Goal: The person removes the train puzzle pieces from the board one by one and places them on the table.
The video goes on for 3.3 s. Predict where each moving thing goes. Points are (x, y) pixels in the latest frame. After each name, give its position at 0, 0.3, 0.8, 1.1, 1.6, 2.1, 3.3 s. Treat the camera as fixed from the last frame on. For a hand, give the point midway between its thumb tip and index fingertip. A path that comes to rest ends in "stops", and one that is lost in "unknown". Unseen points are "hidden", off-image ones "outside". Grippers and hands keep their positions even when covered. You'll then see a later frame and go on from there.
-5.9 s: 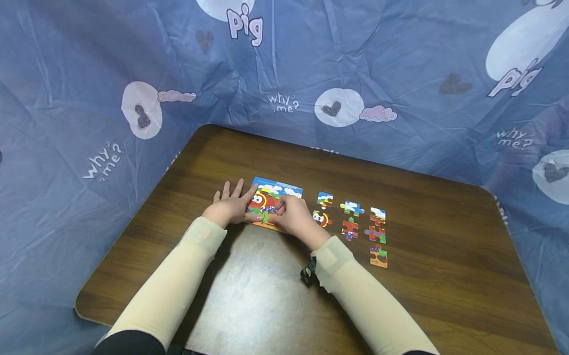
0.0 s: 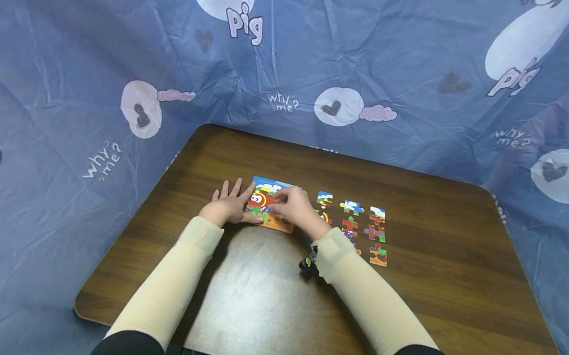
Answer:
corner puzzle piece with green cactus: (256, 212) (256, 212) (252, 214) (253, 212) (266, 211) (294, 217) (316, 240)
right hand: (268, 202) (261, 210) (259, 209) (257, 207) (268, 203) (294, 208) (317, 232)

